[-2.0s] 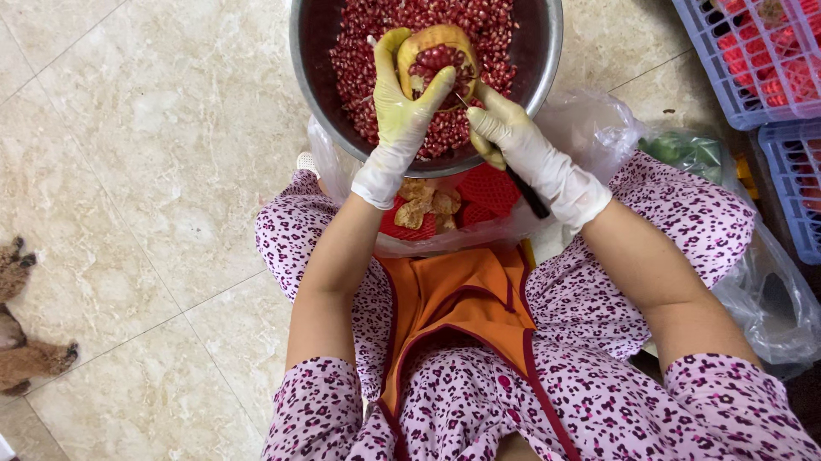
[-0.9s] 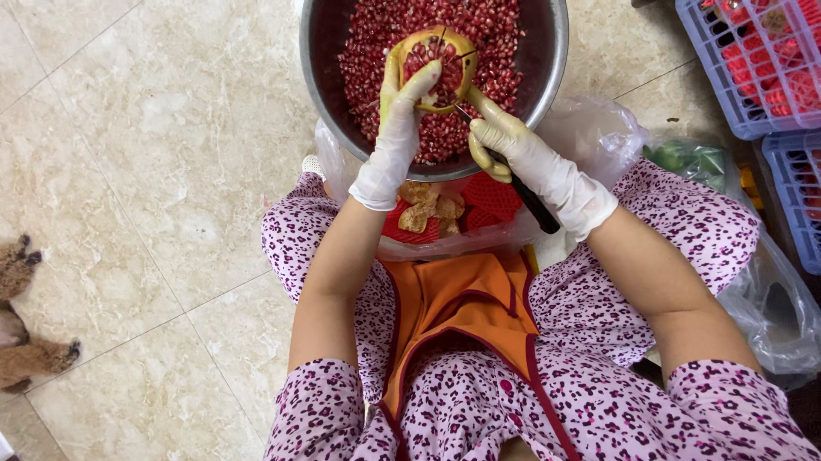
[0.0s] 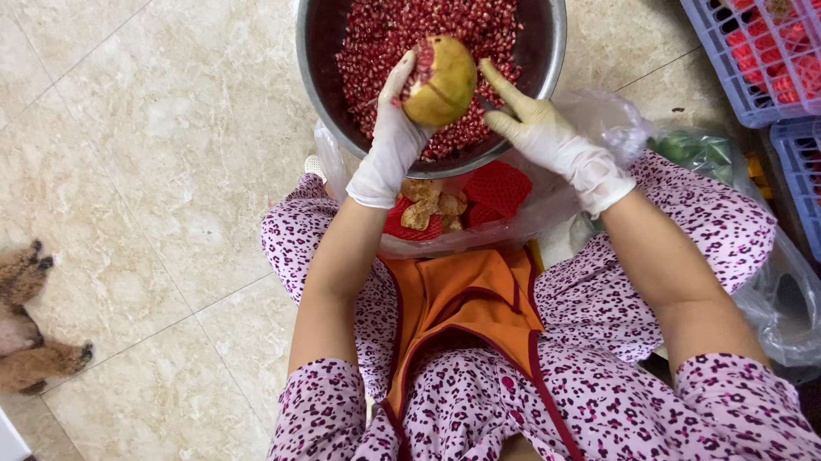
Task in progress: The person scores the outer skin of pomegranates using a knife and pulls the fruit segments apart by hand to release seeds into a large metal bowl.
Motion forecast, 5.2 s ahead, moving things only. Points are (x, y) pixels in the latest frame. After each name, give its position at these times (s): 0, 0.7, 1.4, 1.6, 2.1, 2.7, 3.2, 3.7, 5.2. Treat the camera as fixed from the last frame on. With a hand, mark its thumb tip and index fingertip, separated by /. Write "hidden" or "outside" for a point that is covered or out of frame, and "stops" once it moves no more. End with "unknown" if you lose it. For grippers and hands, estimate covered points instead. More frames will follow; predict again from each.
yellow-red pomegranate: (437, 81) (443, 72) (438, 74) (443, 62) (442, 69) (441, 69) (452, 83) (441, 79) (457, 79)
black-handled knife: (520, 138) (504, 166) (523, 142) (509, 172) (505, 159) (537, 148) (482, 139) (491, 124) (536, 77)
left hand: (402, 58)/(428, 58) (454, 82)/(418, 37) (404, 60)/(418, 60) (427, 65)/(407, 52) (439, 77)/(413, 38) (408, 60)/(425, 54) (458, 89)/(419, 57) (406, 56)/(424, 58) (454, 87)/(427, 81)
right hand: (481, 121)/(484, 57) (466, 118)/(457, 85) (484, 121)/(494, 45) (473, 131)/(465, 80) (471, 120)/(467, 73) (487, 94)/(485, 58) (461, 55)/(447, 84) (450, 74)/(448, 62) (557, 29)/(537, 39)

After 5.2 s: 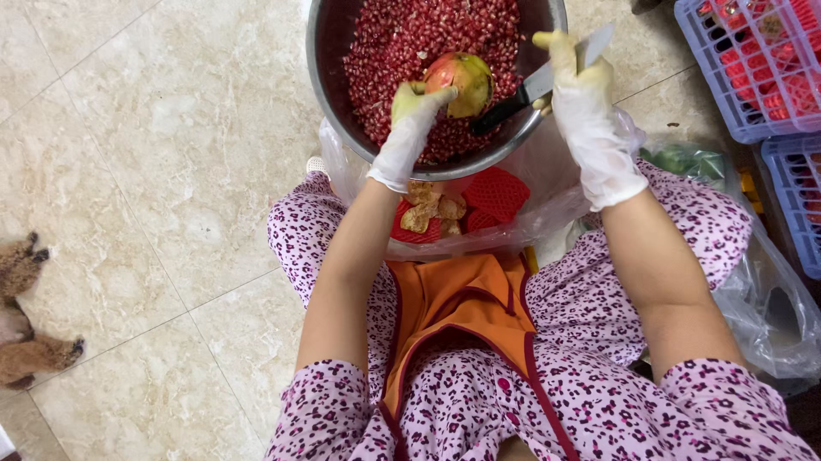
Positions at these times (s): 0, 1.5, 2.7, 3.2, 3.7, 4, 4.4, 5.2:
yellow-red pomegranate: (458, 85) (455, 68) (461, 62) (462, 66) (447, 74) (449, 58) (446, 66) (443, 69)
black-handled knife: (536, 85) (471, 103) (517, 99) (520, 81) (503, 67) (490, 90) (493, 78) (464, 124)
left hand: (455, 92)/(428, 86) (445, 74)/(462, 64) (458, 83)/(469, 74) (449, 68)/(461, 73) (429, 62)/(438, 56) (436, 75)/(445, 63) (442, 64)/(460, 61) (436, 62)/(460, 57)
right hand: (557, 39)/(538, 48) (496, 135)/(486, 133) (508, 143)/(494, 145) (510, 130)/(494, 137) (508, 117)/(489, 127) (498, 127)/(484, 138) (511, 118)/(498, 128) (486, 142)/(473, 154)

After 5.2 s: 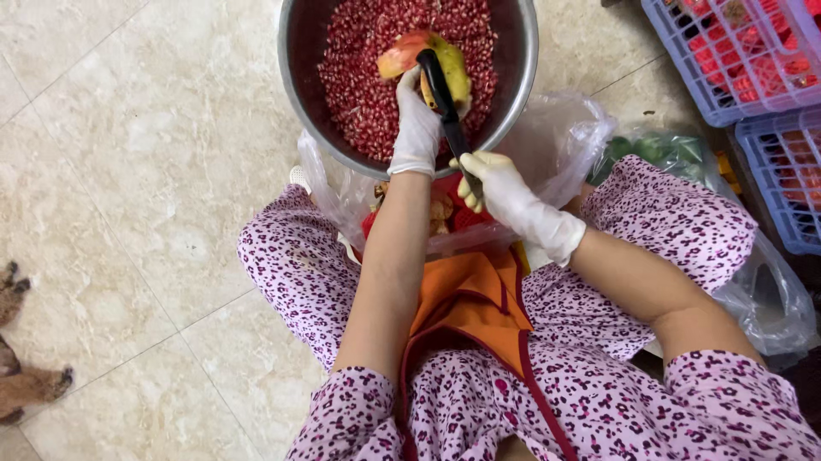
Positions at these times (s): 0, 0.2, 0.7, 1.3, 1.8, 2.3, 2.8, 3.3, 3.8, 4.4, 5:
yellow-red pomegranate: (427, 68) (431, 63) (434, 53) (438, 61) (437, 55) (432, 68) (444, 75) (438, 74) (434, 58) stops
black-handled knife: (452, 124) (475, 112) (504, 76) (488, 94) (511, 73) (501, 71) (472, 113) (464, 106) (484, 86) (502, 57) (484, 76)
left hand: (420, 62)/(444, 55) (421, 62)/(440, 56) (428, 72)/(444, 64) (434, 80)/(447, 77) (436, 79)/(445, 78) (440, 69)/(446, 65) (416, 60)/(432, 58) (434, 65)/(441, 61) (420, 85)/(429, 49) (419, 56)/(437, 50) (425, 61)/(441, 54)
right hand: (475, 141)/(462, 154) (482, 138)/(468, 148) (493, 135)/(477, 144) (491, 131)/(475, 140) (499, 126)/(484, 137) (512, 117)/(494, 128) (478, 134)/(463, 150) (482, 120)/(467, 134) (498, 111)/(485, 126) (514, 113)/(497, 125) (492, 136)/(477, 145)

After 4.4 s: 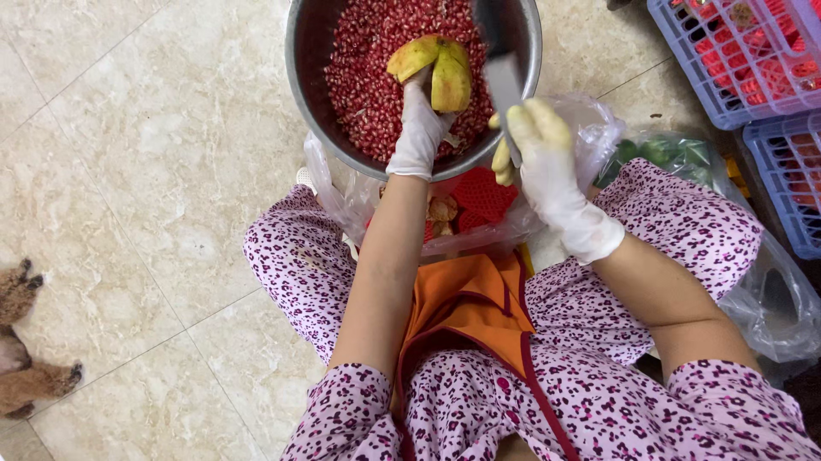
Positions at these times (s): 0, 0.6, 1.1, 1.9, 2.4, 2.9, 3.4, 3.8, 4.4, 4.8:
yellow-red pomegranate: (434, 68) (433, 67) (437, 64) (447, 62) (440, 68) (443, 72) (449, 77) (431, 63) (427, 80) (421, 78)
black-handled knife: (500, 61) (483, 81) (470, 116) (472, 114) (472, 113) (480, 109) (505, 77) (487, 102) (449, 115) (471, 92)
left hand: (420, 61)/(438, 55) (426, 66)/(442, 59) (428, 55)/(445, 47) (441, 77)/(450, 69) (439, 73)/(452, 69) (442, 70)/(448, 62) (424, 66)/(440, 65) (415, 87)/(423, 56) (411, 69)/(432, 63) (414, 66)/(433, 59)
right hand: (513, 116)/(496, 129) (491, 140)/(477, 149) (481, 145)/(468, 153) (481, 144)/(468, 154) (485, 137)/(473, 147) (504, 118)/(484, 130) (499, 135)/(480, 142) (500, 127)/(486, 138) (481, 121)/(464, 135) (489, 112)/(475, 126)

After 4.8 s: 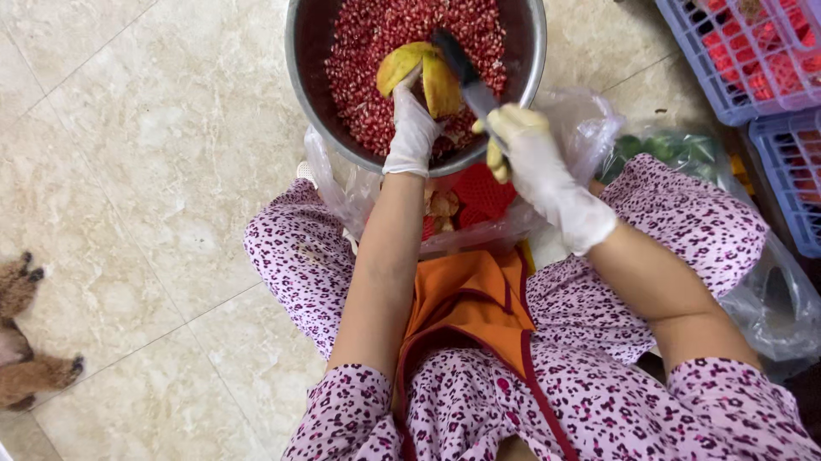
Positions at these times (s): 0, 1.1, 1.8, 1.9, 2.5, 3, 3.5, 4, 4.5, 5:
yellow-red pomegranate: (422, 74) (445, 55) (446, 47) (446, 57) (446, 53) (442, 57) (450, 55) (449, 50) (433, 63) (425, 55)
black-handled knife: (473, 90) (465, 111) (509, 68) (466, 117) (476, 109) (480, 115) (529, 61) (519, 60) (488, 76) (458, 104)
left hand: (415, 62)/(435, 55) (425, 58)/(441, 49) (427, 62)/(446, 53) (432, 58)/(450, 49) (436, 68)/(447, 53) (441, 62)/(451, 50) (440, 51)/(447, 53) (432, 57)/(439, 54) (419, 61)/(424, 45) (422, 58)/(435, 53)
right hand: (491, 110)/(477, 124) (477, 139)/(465, 153) (498, 134)/(482, 143) (480, 144)/(466, 155) (486, 139)/(472, 153) (493, 132)/(477, 145) (513, 118)/(494, 131) (506, 121)/(488, 132) (506, 111)/(489, 124) (475, 134)/(463, 149)

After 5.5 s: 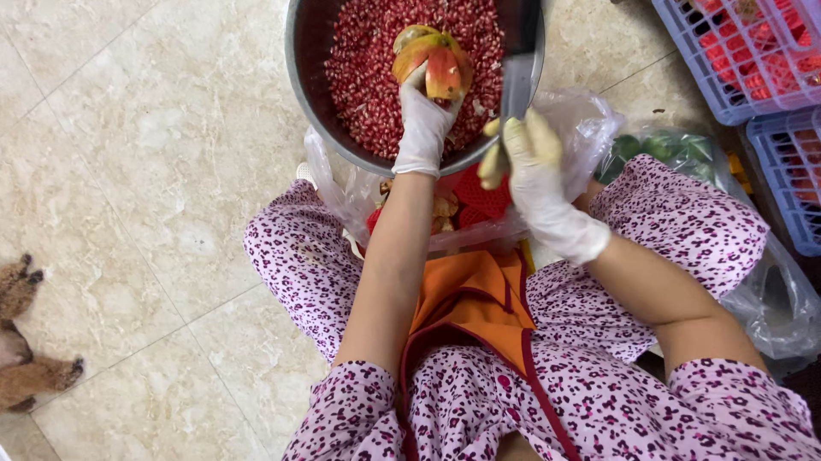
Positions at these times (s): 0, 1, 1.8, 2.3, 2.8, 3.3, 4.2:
yellow-red pomegranate: (432, 61) (439, 61) (442, 70) (434, 90) (446, 88) (429, 73) (423, 87)
black-handled knife: (518, 64) (467, 112) (498, 75) (462, 116) (531, 52) (470, 99) (541, 76)
left hand: (421, 67)/(435, 55) (430, 78)/(439, 63) (439, 67)/(439, 65) (427, 90)/(413, 82) (443, 110)/(421, 41) (436, 81)/(398, 32) (426, 85)/(382, 47)
right hand: (499, 133)/(485, 144) (482, 141)/(470, 155) (520, 112)/(500, 123) (485, 133)/(472, 144) (525, 115)/(508, 124) (491, 127)/(478, 140) (479, 112)/(481, 104)

